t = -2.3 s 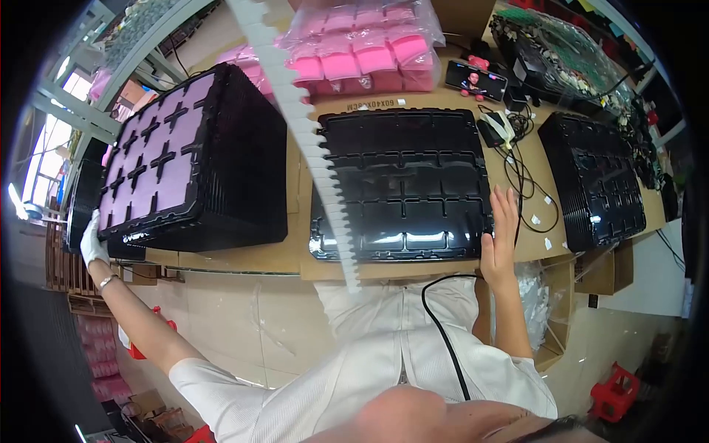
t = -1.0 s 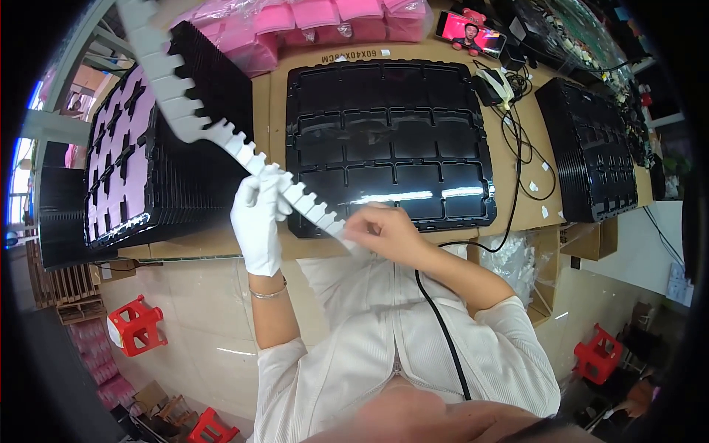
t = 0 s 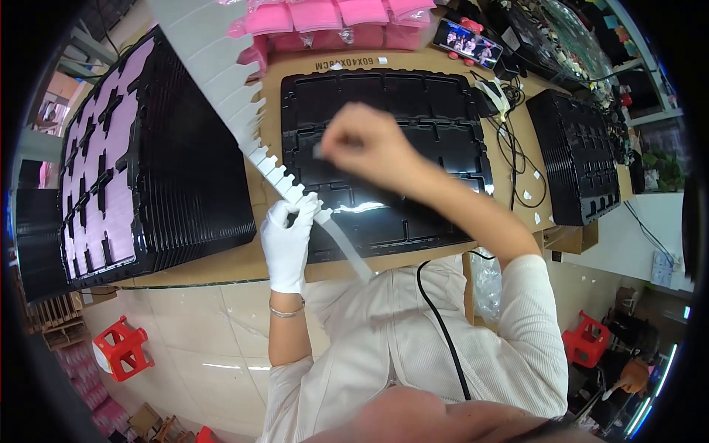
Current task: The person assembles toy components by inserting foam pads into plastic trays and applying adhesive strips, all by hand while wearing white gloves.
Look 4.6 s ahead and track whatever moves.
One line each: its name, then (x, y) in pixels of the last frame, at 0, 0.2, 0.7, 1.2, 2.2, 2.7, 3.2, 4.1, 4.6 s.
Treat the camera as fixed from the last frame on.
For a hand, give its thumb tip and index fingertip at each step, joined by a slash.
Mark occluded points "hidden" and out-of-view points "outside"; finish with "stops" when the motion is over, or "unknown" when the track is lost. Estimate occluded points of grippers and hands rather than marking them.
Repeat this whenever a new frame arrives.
long white adhesive tab strip: (250, 142) (255, 140) (267, 144) (271, 145) (272, 121) (277, 119) (279, 121) (214, 193) (248, 197)
small white adhesive tab: (318, 151) (306, 103) (310, 103) hidden hidden hidden hidden hidden hidden
left hand: (313, 199)/(307, 209) (318, 200)/(310, 206) (327, 203)/(316, 208) (325, 203)/(311, 210) (343, 188)/(345, 189) (348, 191)/(350, 191) (345, 192)/(346, 192) (289, 223)/(286, 229) (296, 228)/(295, 235)
right hand: (331, 153)/(329, 147) (309, 98)/(312, 94) (308, 98)/(314, 92) (309, 107)/(312, 102) (445, 101)/(448, 100) (446, 97)/(451, 96) (449, 114)/(451, 113) (326, 228)/(327, 222) (324, 208)/(328, 201)

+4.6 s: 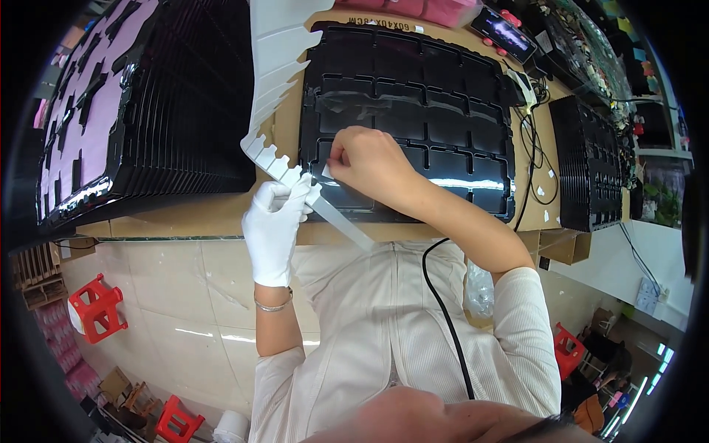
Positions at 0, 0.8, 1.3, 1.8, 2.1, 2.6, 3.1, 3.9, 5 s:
long white adhesive tab strip: (255, 138) (257, 136) (251, 127) (451, 87) (472, 90) (460, 92) (384, 71) (382, 28) (382, 28)
small white adhesive tab: (328, 172) (328, 179) (387, 184) hidden hidden hidden hidden hidden hidden
left hand: (302, 182)/(299, 190) (302, 183)/(300, 191) (317, 185)/(312, 185) (401, 165)/(397, 170) (405, 171)/(400, 173) (402, 175)/(397, 168) (380, 207)/(369, 199) (351, 33)/(335, 43) outside
right hand: (336, 164)/(340, 158) (336, 170)/(342, 166) (385, 177)/(382, 174) (433, 216)/(441, 211) (493, 183)/(496, 182) (493, 180)/(497, 179) (514, 252)/(516, 249) outside outside

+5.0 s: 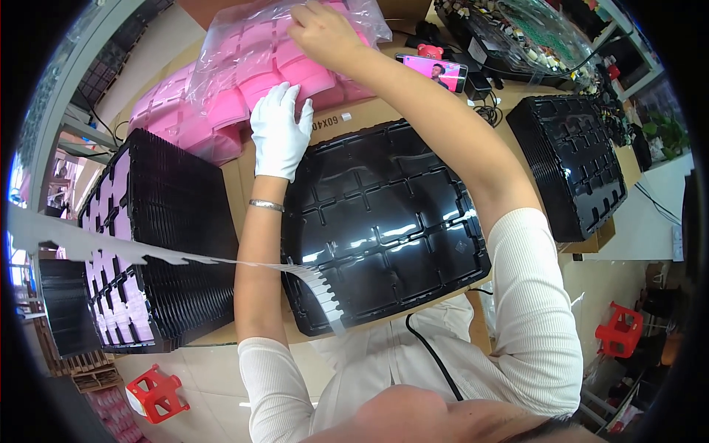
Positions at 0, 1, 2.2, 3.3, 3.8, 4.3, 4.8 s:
pink foam pad: (282, 72) (290, 67) (315, 135) (372, 221) (371, 220) (374, 225) (378, 222)
left hand: (307, 102)/(295, 86) (317, 103)/(303, 73) (190, 202)/(220, 181) (308, 287)/(254, 266) (313, 207)/(298, 187) (306, 265)/(304, 257) (319, 303)/(316, 286)
right hand: (297, 41)/(295, 34) (297, 63)/(301, 56) (385, 161)/(380, 157) (455, 229)/(466, 205) (410, 170)/(406, 147) (447, 231)/(445, 216) (465, 268)/(451, 246)

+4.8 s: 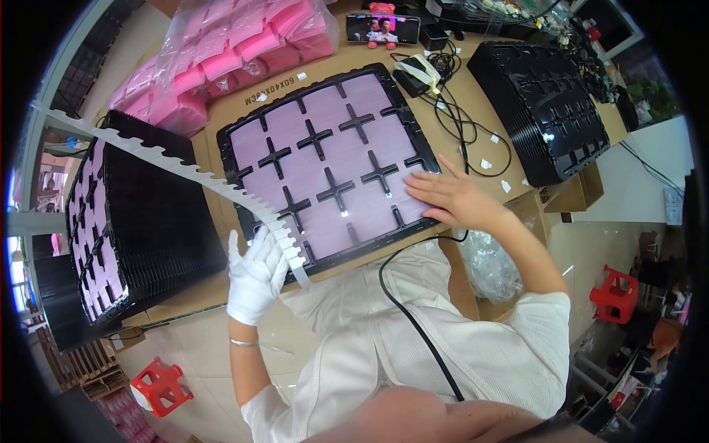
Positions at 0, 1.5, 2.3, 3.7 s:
long white adhesive tab strip: (205, 179) (205, 179) (225, 165) (208, 186)
pink foam pad: (330, 168) (90, 232) stops
small white adhesive tab: hidden hidden (305, 234) (254, 149)
left hand: (283, 259)/(279, 242) (141, 265)/(122, 229) (278, 214)/(280, 210) (249, 213)/(251, 214)
right hand: (431, 214)/(412, 190) (421, 197)/(416, 153) (310, 242)/(313, 237) (253, 143)/(255, 139)

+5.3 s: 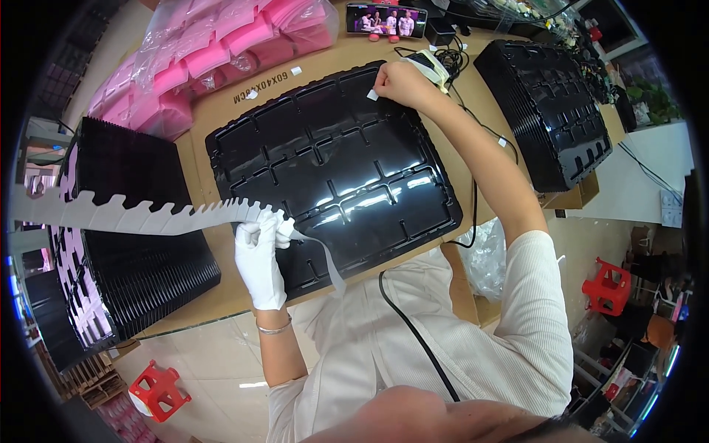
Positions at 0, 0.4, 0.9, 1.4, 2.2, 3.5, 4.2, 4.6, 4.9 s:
long white adhesive tab strip: (188, 221) (187, 207) (180, 199) (168, 262) (181, 266) (232, 243) (226, 248) (195, 287) (160, 369)
left hand: (269, 219)/(268, 224) (270, 220)/(267, 224) (276, 229)/(275, 231) (252, 262)/(253, 262) (270, 273)/(267, 275) (322, 239)/(320, 242) (320, 245)/(312, 251) (320, 282)/(313, 276) (302, 311)/(298, 309)
right hand: (375, 90)/(381, 86) (373, 98)/(380, 95) (317, 218)/(310, 220) (299, 289)/(300, 283) (278, 242)/(282, 236) (426, 192)/(432, 186) (465, 223)/(469, 218) (521, 220)/(528, 203) (341, 67)/(337, 56)

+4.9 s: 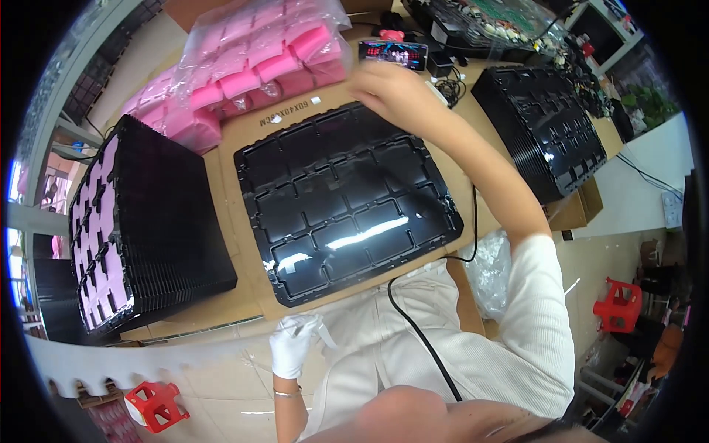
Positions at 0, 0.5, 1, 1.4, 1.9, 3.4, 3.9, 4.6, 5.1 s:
long white adhesive tab strip: (166, 357) (190, 412) (194, 227) stops
black plastic tray: (346, 199) (346, 199) (346, 199) (346, 199) (346, 199) (346, 199) (335, 185) (103, 232) (95, 241)
pink foam pad: hidden (259, 44) (266, 89) (288, 94) (342, 185) (350, 191) (337, 182) (102, 229) (93, 242)
left hand: (312, 321)/(309, 319) (285, 349)/(287, 341) (175, 179)/(208, 168) (218, 159)/(222, 166) (289, 263)/(267, 256) (293, 273)/(290, 268) (235, 254)/(220, 237) (69, 307)/(63, 305) (215, 275)/(181, 243)
right hand: (357, 95)/(354, 85) (266, 45)/(270, 41) (313, 126)/(311, 109) (356, 93)/(358, 91) (429, 202)/(436, 181) (441, 227)/(433, 210) (455, 216)/(455, 168) (436, 217)/(434, 180) (390, 228)/(381, 202)

